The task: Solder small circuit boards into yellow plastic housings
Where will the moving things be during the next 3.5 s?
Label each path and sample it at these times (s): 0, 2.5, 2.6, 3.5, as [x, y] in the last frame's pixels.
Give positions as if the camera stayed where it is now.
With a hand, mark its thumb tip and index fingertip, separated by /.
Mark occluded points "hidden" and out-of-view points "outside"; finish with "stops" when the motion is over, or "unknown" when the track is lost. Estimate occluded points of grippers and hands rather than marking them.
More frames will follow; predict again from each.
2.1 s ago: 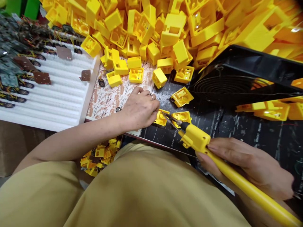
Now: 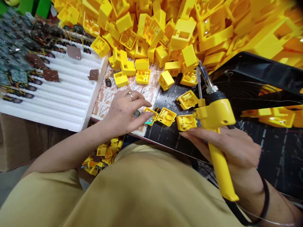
yellow soldering gun: [215, 115] [241, 133] [227, 127] [188, 107]
yellow plastic housing: [166, 117] [166, 117] [166, 117] [123, 107]
yellow plastic housing: [187, 122] [192, 123] [192, 123] [170, 123]
left hand: [153, 114]/[150, 107] [161, 118]/[155, 118] [160, 117]/[155, 116] [116, 112]/[123, 97]
right hand: [186, 132]/[191, 131] [213, 156]/[237, 133] [206, 153]/[218, 132] [171, 130]/[172, 122]

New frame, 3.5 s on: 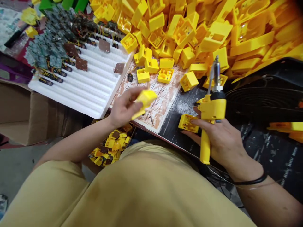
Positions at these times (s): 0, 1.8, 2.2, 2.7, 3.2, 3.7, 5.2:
yellow soldering gun: [213, 109] [211, 113] [215, 110] [208, 107] [212, 110] [216, 96] [214, 88]
yellow plastic housing: [143, 76] [143, 76] [162, 116] [165, 106] [178, 117] stops
small wired circuit board: [119, 68] [119, 68] [119, 68] [119, 68] [139, 81] [168, 100] [174, 107]
left hand: [141, 102]/[149, 90] [139, 110]/[141, 101] [163, 115]/[162, 108] [165, 113]/[171, 95] [150, 76]/[150, 72] [161, 99]/[160, 102] [173, 105]/[166, 109]
right hand: [188, 130]/[193, 122] [188, 131]/[191, 121] [191, 130]/[192, 119] [187, 129]/[189, 117] [186, 132]/[191, 122] [176, 126]/[191, 112] [177, 116]/[191, 100]

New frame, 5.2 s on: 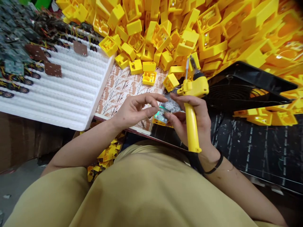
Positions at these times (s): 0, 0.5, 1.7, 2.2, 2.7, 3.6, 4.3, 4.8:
yellow soldering gun: [194, 89] [187, 99] [194, 134] [209, 133] [206, 138] [207, 141] [193, 138] [210, 135]
yellow plastic housing: hidden [178, 120] [187, 119] stops
small wired circuit board: [163, 109] [139, 100] hidden hidden hidden hidden hidden [138, 98]
left hand: [162, 108]/[156, 111] [155, 114]/[155, 114] [160, 111]/[156, 110] [161, 111]/[155, 110] [160, 113]/[156, 115] [159, 115]/[153, 117] [158, 114]/[152, 116] [160, 116]/[154, 118]
right hand: [166, 117]/[176, 101] [168, 125]/[171, 114] [196, 144]/[199, 146] [216, 144]/[214, 145] [209, 148]/[214, 141] [209, 154]/[212, 154] [197, 152]/[201, 148] [212, 149]/[217, 144]

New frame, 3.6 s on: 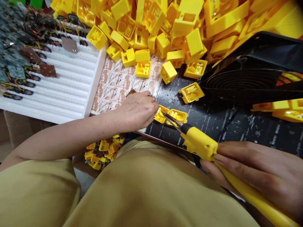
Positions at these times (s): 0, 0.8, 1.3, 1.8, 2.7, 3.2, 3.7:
yellow soldering gun: [200, 143] [183, 140] [205, 137] [202, 108] [216, 118] [226, 125] [245, 142]
yellow plastic housing: [162, 114] [162, 114] [162, 114] [162, 114] [158, 108] [155, 111] hidden
small wired circuit board: hidden hidden [132, 94] [140, 113] [152, 117] [151, 118] hidden
left hand: [152, 112]/[147, 114] [151, 111]/[146, 113] [153, 113]/[147, 115] [128, 95]/[127, 90] [150, 113]/[157, 114] [154, 119]/[156, 121] [159, 112]/[156, 115]
right hand: [200, 159]/[204, 160] [186, 156]/[190, 153] [207, 153]/[211, 148] [181, 133]/[179, 125] unknown

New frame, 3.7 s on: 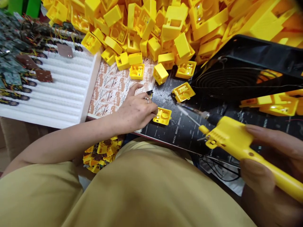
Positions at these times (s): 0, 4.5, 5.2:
yellow soldering gun: [232, 137] [226, 131] [225, 102]
yellow plastic housing: [162, 116] [162, 116] [141, 122]
left hand: [154, 112]/[152, 115] [160, 109]/[157, 111] [139, 127]/[145, 120]
right hand: [239, 154]/[243, 125] [215, 157]/[249, 129] [200, 123]/[192, 115]

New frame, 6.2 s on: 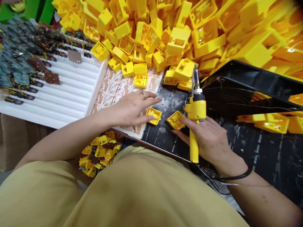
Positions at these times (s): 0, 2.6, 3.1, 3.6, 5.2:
yellow soldering gun: [196, 110] hidden hidden [183, 119] [184, 138]
yellow plastic housing: [177, 120] hidden hidden [169, 128] [172, 126]
yellow plastic housing: [153, 116] [160, 122] stops
yellow plastic housing: hidden hidden [76, 154] [123, 127] [140, 124]

